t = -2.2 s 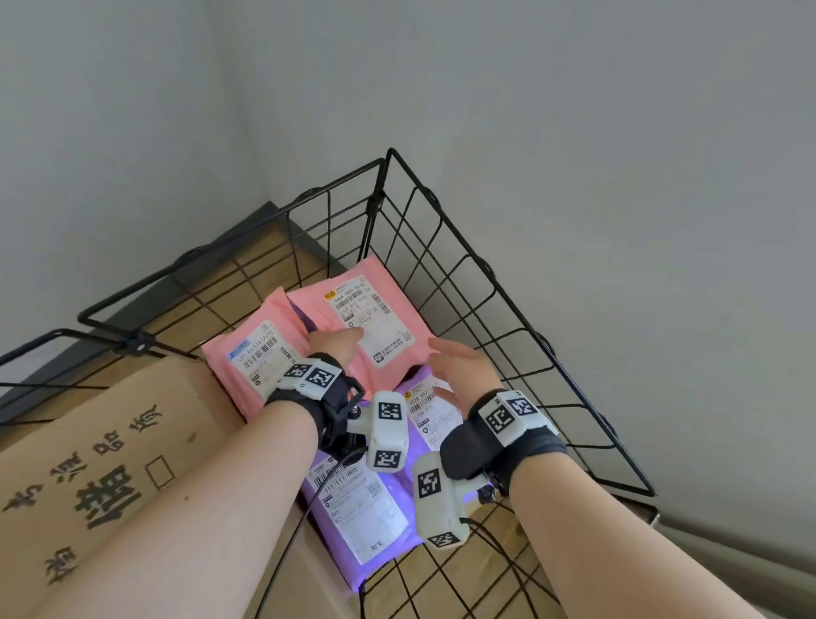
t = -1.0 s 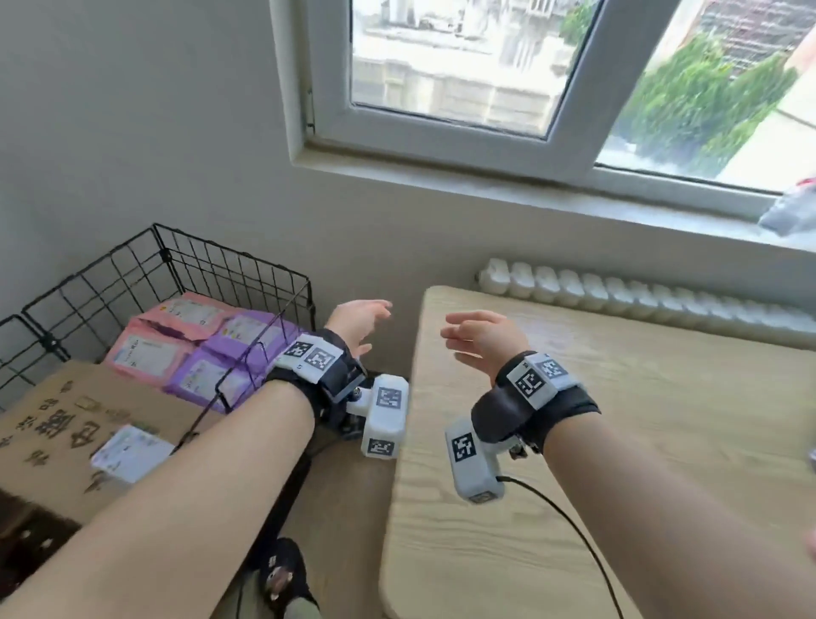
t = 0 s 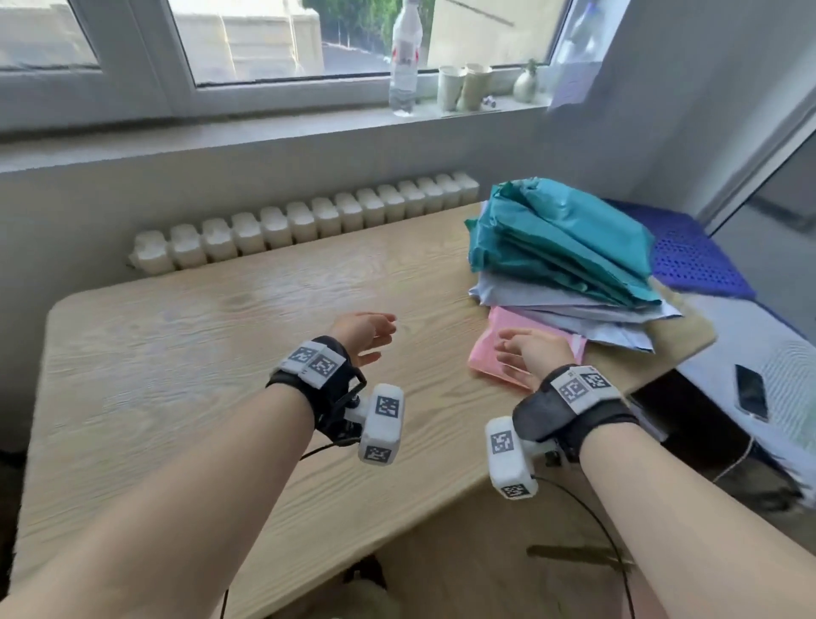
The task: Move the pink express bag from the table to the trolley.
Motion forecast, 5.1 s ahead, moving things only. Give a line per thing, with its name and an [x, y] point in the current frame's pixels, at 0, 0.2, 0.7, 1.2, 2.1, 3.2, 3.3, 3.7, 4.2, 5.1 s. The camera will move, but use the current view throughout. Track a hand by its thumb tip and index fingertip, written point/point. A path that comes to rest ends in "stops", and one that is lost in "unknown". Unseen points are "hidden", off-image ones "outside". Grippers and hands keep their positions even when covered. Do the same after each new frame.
pink express bag: [510, 345] [510, 345] [510, 345] [514, 357] [344, 339] outside outside outside outside outside
left hand: [390, 329]/[400, 321] [417, 323]/[427, 318] [457, 330]/[456, 334] [475, 346]/[470, 341] [259, 343]/[278, 349] outside outside outside outside outside
right hand: [510, 352]/[498, 336] [543, 348]/[534, 334] [589, 350]/[586, 336] [554, 338]/[557, 345] [389, 302]/[382, 301] outside outside outside outside outside

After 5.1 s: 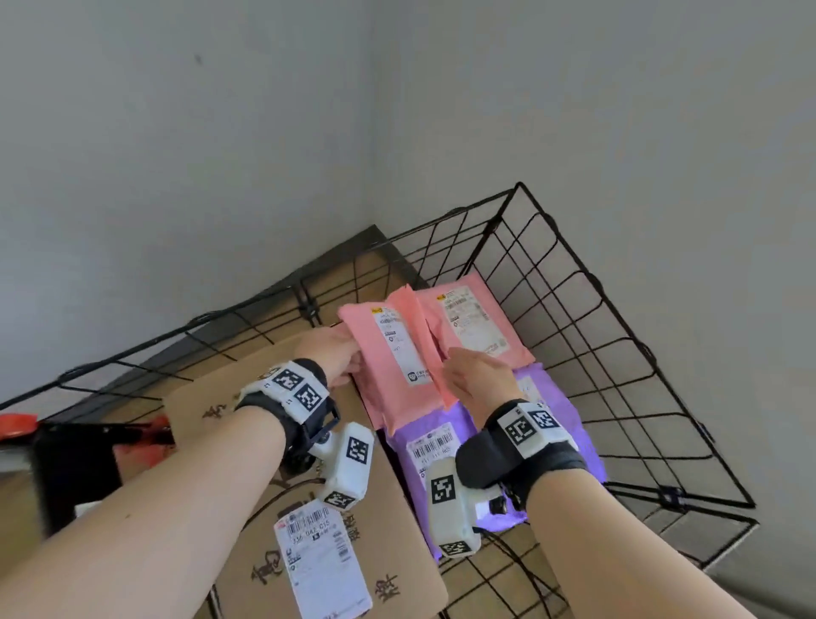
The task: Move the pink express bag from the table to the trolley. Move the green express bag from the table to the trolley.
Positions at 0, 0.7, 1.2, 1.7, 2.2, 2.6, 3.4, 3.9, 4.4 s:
pink express bag: [396, 354] [388, 353] [384, 338] [396, 379] stops
left hand: [357, 342]/[364, 344] [413, 362]/[411, 331] [455, 355]/[469, 340] outside unknown
right hand: [443, 363]/[443, 356] [479, 384]/[468, 368] [574, 424]/[559, 406] outside unknown

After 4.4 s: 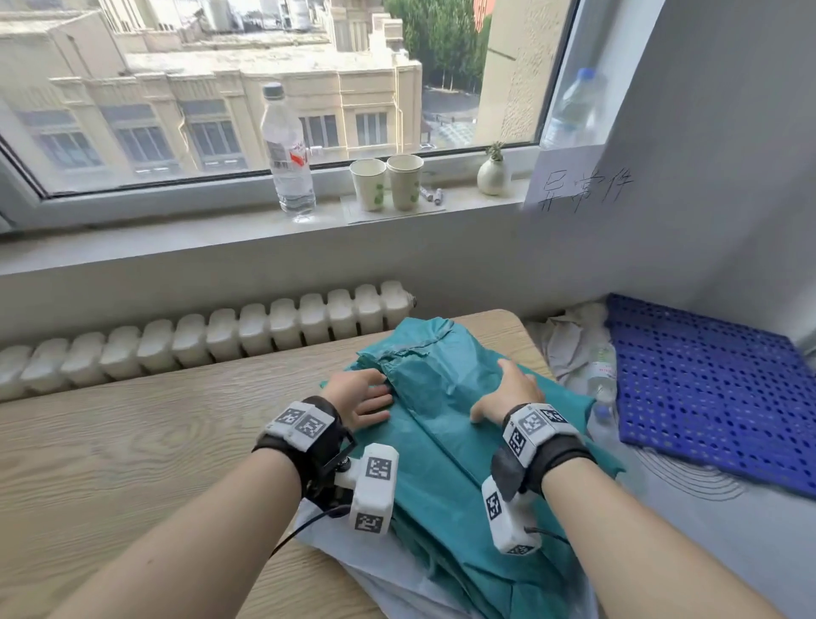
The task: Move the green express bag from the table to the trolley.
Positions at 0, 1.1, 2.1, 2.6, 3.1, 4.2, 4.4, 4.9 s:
green express bag: [446, 389] [186, 366] outside hidden hidden outside outside outside
left hand: [385, 379]/[391, 381] [158, 387]/[165, 390] outside unknown
right hand: [468, 418]/[498, 365] [232, 339]/[213, 351] outside unknown

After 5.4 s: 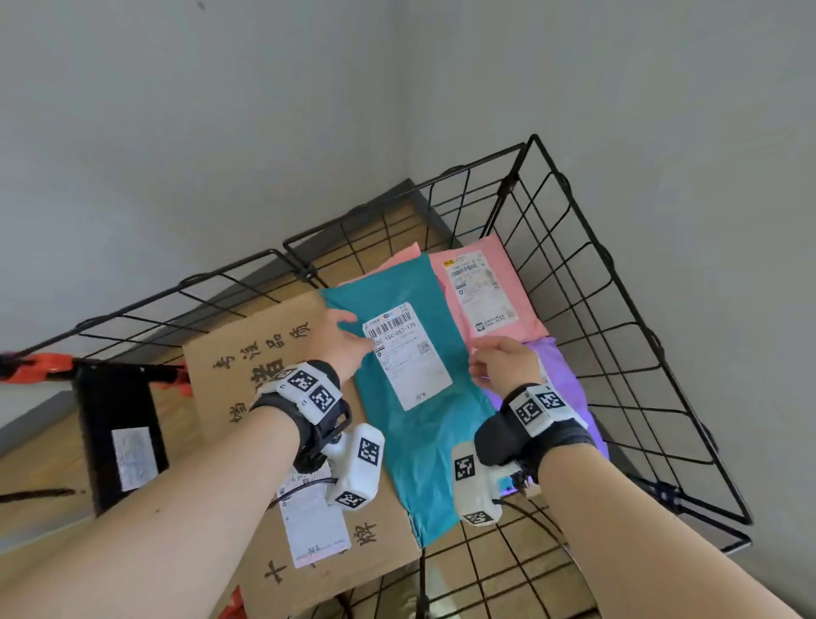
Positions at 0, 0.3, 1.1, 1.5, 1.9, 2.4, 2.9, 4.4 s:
green express bag: [412, 376] [416, 371] [425, 412] stops
left hand: [374, 343]/[361, 325] [400, 350]/[386, 322] [362, 381]/[373, 366] outside unknown
right hand: [480, 359]/[468, 348] [425, 371]/[423, 356] [464, 395]/[444, 377] outside unknown

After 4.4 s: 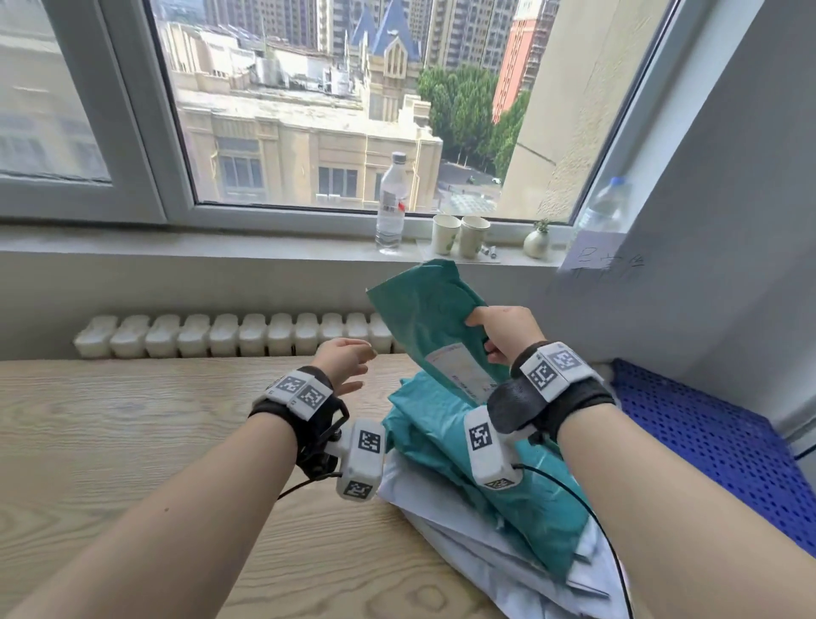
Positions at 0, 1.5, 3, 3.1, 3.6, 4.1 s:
green express bag: [440, 329] outside outside outside outside outside
left hand: [373, 353]/[375, 348] outside outside outside outside outside
right hand: [466, 322]/[474, 329] outside outside outside outside outside

